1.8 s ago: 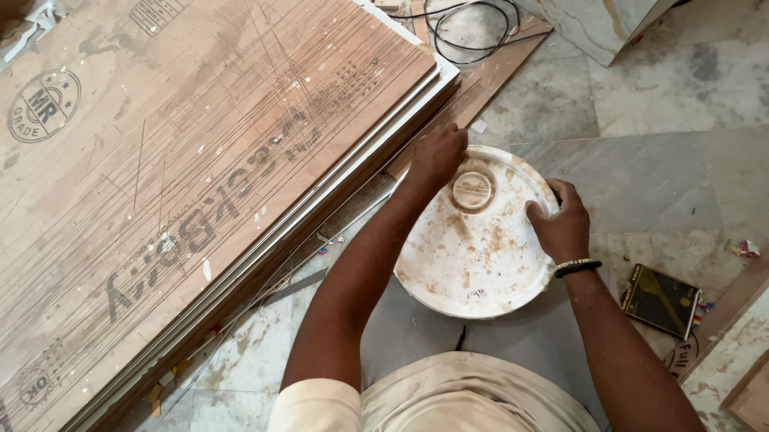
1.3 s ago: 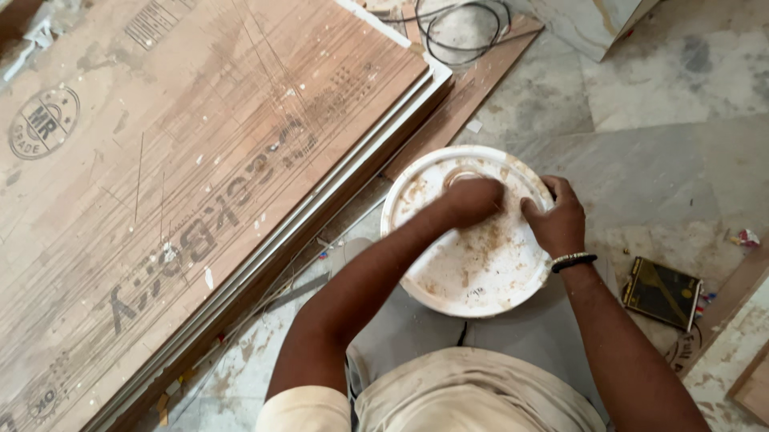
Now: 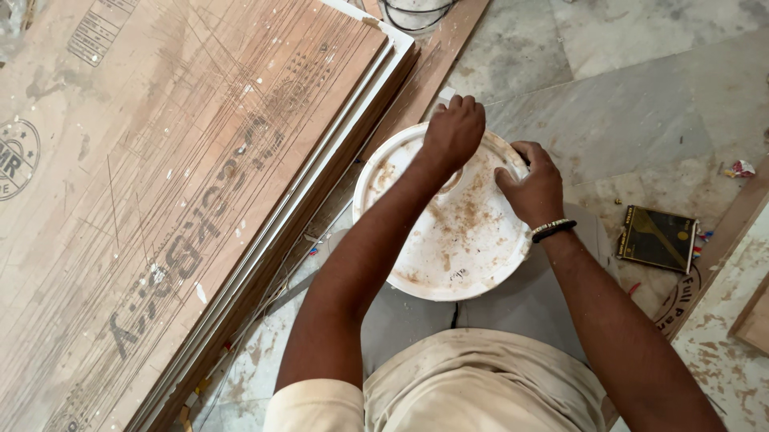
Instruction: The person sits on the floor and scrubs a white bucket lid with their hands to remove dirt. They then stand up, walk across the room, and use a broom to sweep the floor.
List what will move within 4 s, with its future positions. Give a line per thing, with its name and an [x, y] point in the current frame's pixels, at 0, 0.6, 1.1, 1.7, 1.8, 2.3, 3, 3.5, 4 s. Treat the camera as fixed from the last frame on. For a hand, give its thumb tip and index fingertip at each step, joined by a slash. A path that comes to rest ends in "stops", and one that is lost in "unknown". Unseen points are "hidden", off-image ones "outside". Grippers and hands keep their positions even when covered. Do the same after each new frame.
left hand: [477, 121]/[472, 119] [493, 129]/[487, 130] [489, 138]/[491, 136] [485, 138]/[487, 139] [486, 139]/[488, 138] [489, 141]/[490, 132] [532, 206]/[517, 208] [538, 199]/[516, 213] [482, 91]/[494, 107]
right hand: [498, 171]/[514, 146] [502, 170]/[515, 147] [507, 164]/[522, 150] [514, 160]/[519, 151] [521, 157]/[522, 153] [534, 186]/[533, 175] [541, 213]/[541, 199] [530, 215]/[540, 201] [530, 213]/[545, 197]

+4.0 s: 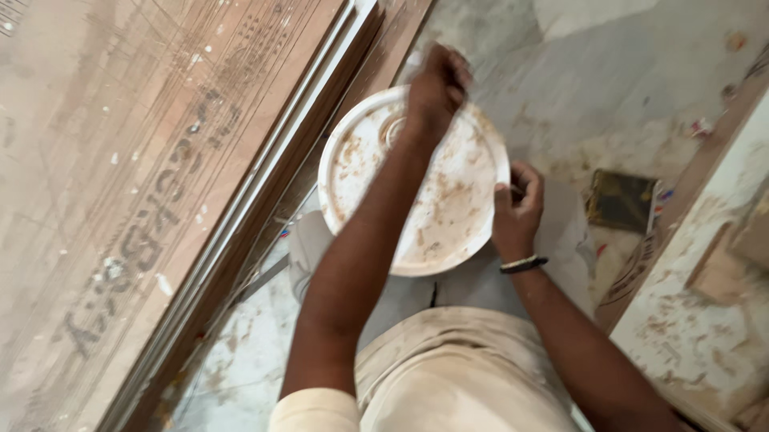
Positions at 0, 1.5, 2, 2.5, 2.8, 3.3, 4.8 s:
white bucket with stained lid: [415, 180] hidden hidden [425, 181] [423, 189] stops

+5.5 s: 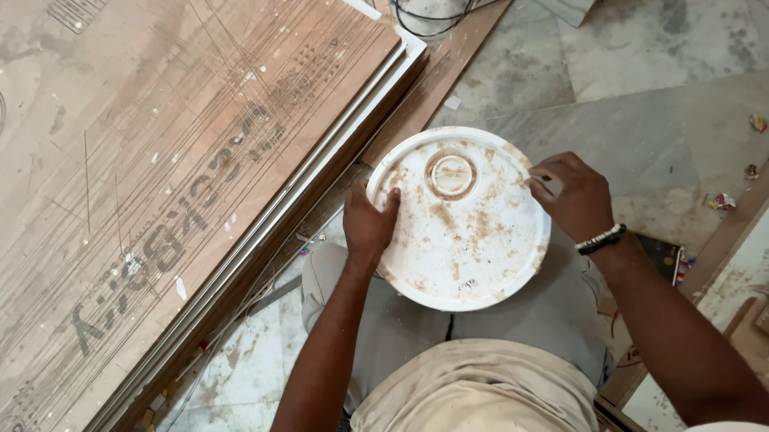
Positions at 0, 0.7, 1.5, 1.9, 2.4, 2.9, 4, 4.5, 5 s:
right hand: [530, 184]/[535, 170] [543, 132]/[552, 135] [588, 136]/[581, 136] [542, 263]/[535, 245] [544, 250]/[536, 241] [546, 256]/[542, 246] [537, 323]/[544, 323] [543, 268]/[547, 260] [541, 305]/[544, 308]

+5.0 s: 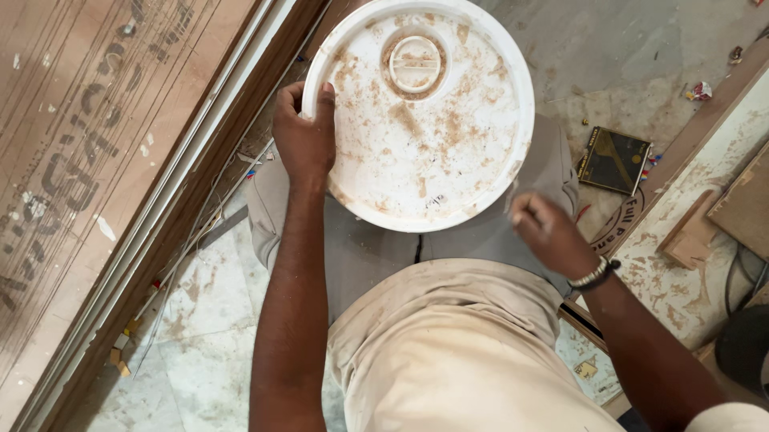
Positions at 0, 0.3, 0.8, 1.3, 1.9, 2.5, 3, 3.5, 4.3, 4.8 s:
right hand: [511, 217]/[514, 220] [520, 194]/[526, 189] [516, 165]/[519, 179] [522, 146]/[536, 143] [563, 132]/[573, 113] [496, 151]/[498, 136] [474, 222]/[470, 206] [479, 220]/[475, 204] [474, 213]/[475, 202] [474, 209]/[476, 198]

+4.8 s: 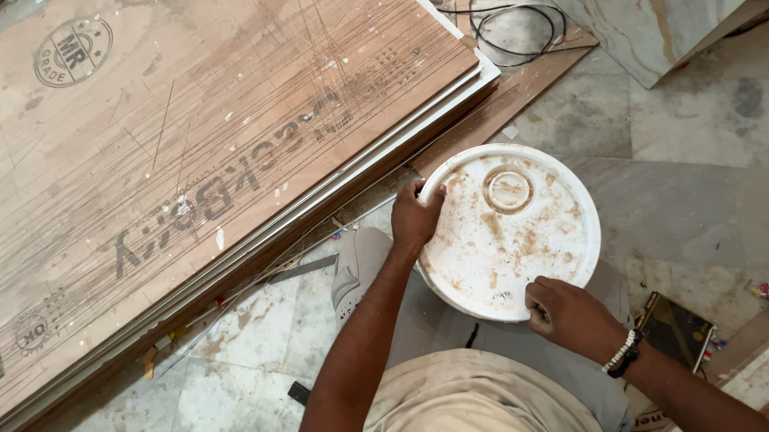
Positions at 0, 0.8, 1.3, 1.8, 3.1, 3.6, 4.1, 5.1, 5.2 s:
left hand: [443, 187]/[426, 187] [446, 192]/[425, 187] [444, 190]/[422, 186] [524, 292]/[520, 278] [493, 329]/[498, 305] [497, 301]/[494, 287] [491, 284]/[487, 278] stops
right hand: [534, 316]/[538, 307] [534, 313]/[538, 301] [641, 237]/[655, 237] [560, 239]/[598, 217] stops

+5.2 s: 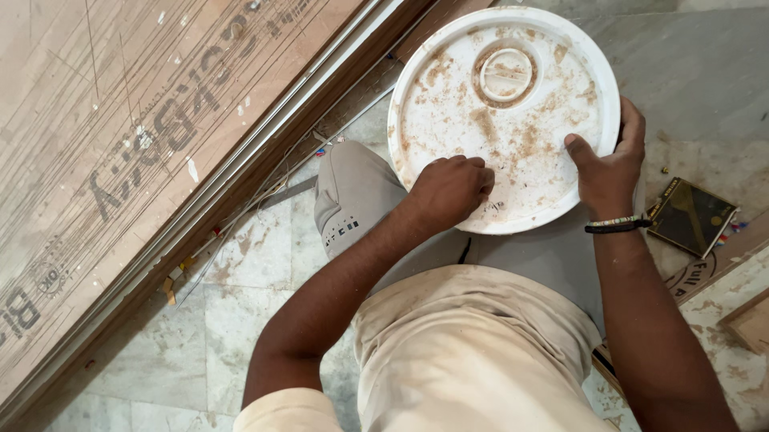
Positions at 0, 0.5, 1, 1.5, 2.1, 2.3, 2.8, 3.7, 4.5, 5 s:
white bucket with stained lid: [503, 120] [504, 125] [501, 127] [502, 126] [505, 120] [521, 116] [512, 119] [501, 116] [505, 124] [501, 118]
left hand: [484, 194]/[479, 192] [485, 194]/[480, 192] [483, 200]/[478, 195] [480, 199]/[477, 190] [448, 190]/[442, 192] [328, 187]/[312, 193] [434, 126]/[382, 112] [430, 127]/[392, 106] [390, 110]/[398, 105] [333, 73]/[343, 85]
right hand: [563, 136]/[614, 99] [566, 138]/[614, 101] [565, 137]/[614, 100] [566, 135]/[613, 99] [571, 136]/[613, 103] [581, 124]/[599, 104] [633, 116]/[623, 113] [710, 82]/[718, 83] [438, 90]/[443, 65] [439, 84]/[441, 66]

